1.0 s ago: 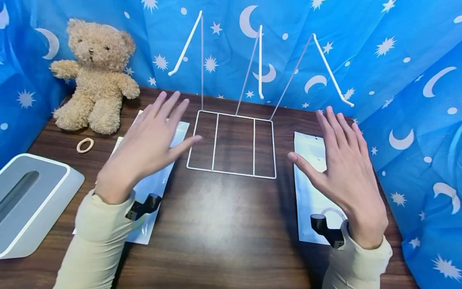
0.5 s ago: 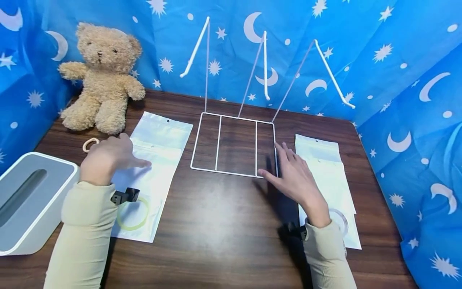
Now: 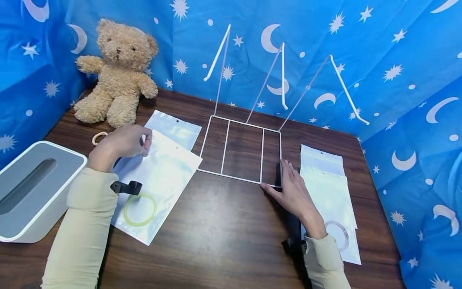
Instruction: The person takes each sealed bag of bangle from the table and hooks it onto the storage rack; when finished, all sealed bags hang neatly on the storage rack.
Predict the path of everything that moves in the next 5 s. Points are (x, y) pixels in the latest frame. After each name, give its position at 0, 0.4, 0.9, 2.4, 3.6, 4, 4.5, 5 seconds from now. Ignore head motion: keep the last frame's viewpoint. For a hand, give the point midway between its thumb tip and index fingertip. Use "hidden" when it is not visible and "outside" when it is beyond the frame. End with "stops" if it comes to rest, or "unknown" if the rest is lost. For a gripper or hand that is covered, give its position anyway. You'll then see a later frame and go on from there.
sealed bag with yellow-green bangle: (154, 185) (161, 175) (175, 148) (195, 114) (209, 91) (218, 73) stops
left hand: (152, 151) (171, 138) (173, 117) (161, 90) (188, 67) (199, 51) (199, 49) (183, 73)

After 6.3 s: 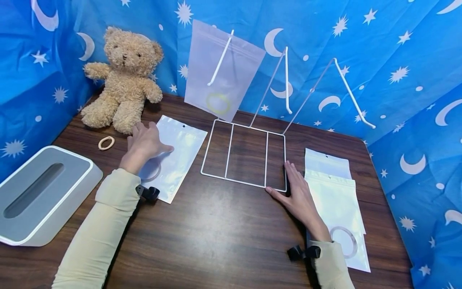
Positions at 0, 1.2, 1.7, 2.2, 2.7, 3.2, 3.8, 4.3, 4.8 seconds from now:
sealed bag with brownish bangle: (168, 157) (169, 160) (169, 156) (174, 160) (205, 156) (262, 153) (287, 148) (281, 144) (278, 140)
left hand: (166, 137) (164, 140) (166, 136) (179, 134) (204, 142) (237, 146) (253, 131) (253, 128) (254, 125)

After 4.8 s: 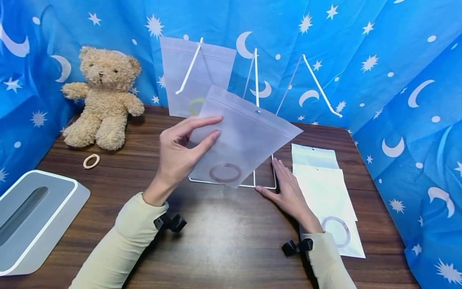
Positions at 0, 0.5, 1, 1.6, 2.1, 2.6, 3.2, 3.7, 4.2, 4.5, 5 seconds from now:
sealed bag with brownish bangle: (238, 140) (239, 137) (246, 125) (251, 105) (249, 100) (248, 98) (246, 94) stops
left hand: (223, 128) (222, 124) (229, 108) (234, 88) (234, 83) (233, 89) (199, 129) (203, 161) (205, 165) (205, 166) unknown

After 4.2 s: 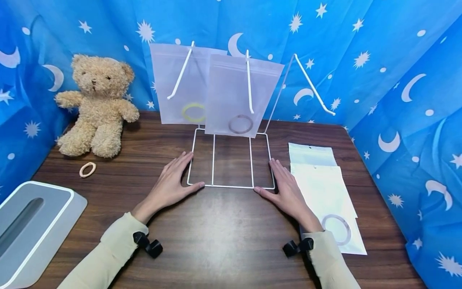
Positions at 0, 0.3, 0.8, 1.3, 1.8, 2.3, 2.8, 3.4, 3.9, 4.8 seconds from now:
sealed bag with brownish bangle: (326, 206) (326, 206) (326, 206) (326, 206) (326, 206) (322, 206) (318, 204) (316, 166) (323, 150) (319, 149)

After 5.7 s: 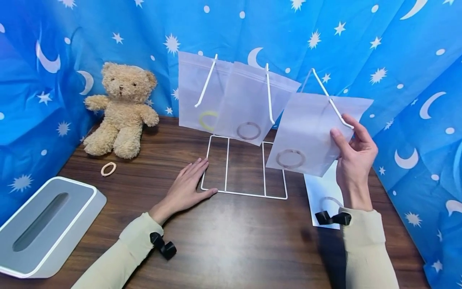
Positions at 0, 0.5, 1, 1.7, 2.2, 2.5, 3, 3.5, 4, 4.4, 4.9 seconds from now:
sealed bag with brownish bangle: (313, 136) (302, 118) (300, 120) (313, 110) stops
sealed bag with gray-brown bangle: (324, 193) (324, 193) (324, 193) (324, 193) (324, 193) (324, 193) (324, 193) (334, 188) (338, 192) (350, 190) (341, 180)
right hand: (342, 124) (332, 109) (332, 109) (358, 133) (352, 155) (350, 165) (349, 181) (346, 183) (345, 185) (356, 183) (343, 185)

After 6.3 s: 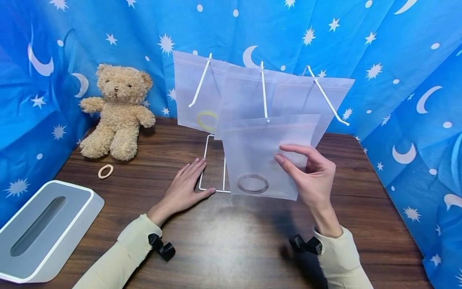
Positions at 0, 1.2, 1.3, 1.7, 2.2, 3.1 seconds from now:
sealed bag with gray-brown bangle: (266, 159) (258, 135) (259, 131) (256, 124) (257, 119) (256, 120)
right hand: (285, 153) (274, 126) (274, 123) (272, 116) stops

